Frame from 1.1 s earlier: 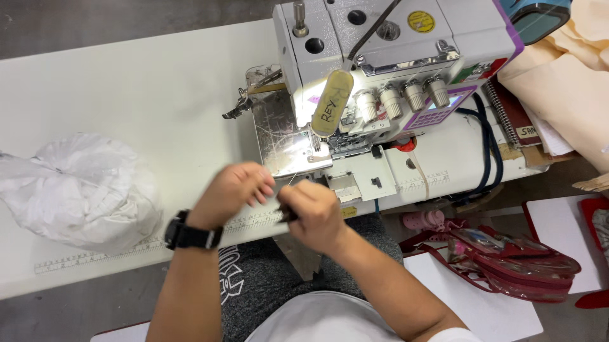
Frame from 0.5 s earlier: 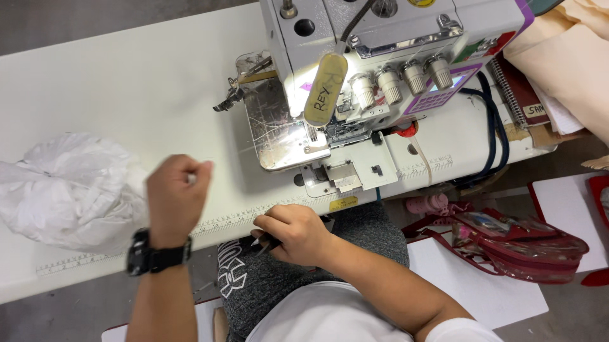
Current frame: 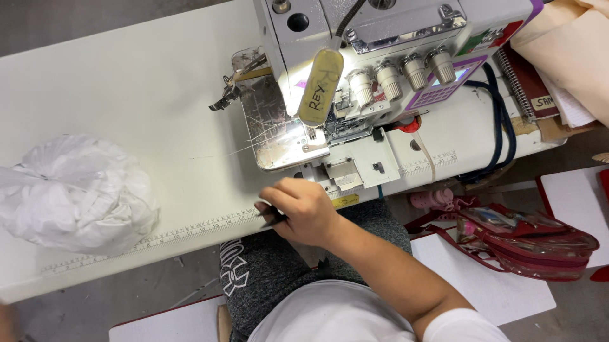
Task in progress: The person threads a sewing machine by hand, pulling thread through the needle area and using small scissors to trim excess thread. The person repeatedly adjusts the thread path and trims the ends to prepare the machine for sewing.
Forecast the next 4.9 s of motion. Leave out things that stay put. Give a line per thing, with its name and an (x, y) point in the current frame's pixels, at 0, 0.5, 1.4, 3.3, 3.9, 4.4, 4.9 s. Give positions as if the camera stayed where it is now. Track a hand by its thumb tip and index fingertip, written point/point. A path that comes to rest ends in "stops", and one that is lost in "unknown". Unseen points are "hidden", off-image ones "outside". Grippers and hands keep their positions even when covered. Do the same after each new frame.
small black thread snips: (272, 218) (237, 214) (572, 25) (196, 264) (258, 269) (264, 162) (252, 159)
white sewing thread: (245, 147) (250, 144) (264, 177) (253, 182) (244, 177) (220, 166) (218, 174)
right hand: (260, 209)/(262, 203) (245, 215)/(237, 206) (540, 1)/(538, 39) (205, 250)/(189, 252) (265, 263)/(244, 247) (272, 175)/(265, 153) (261, 169)/(255, 154)

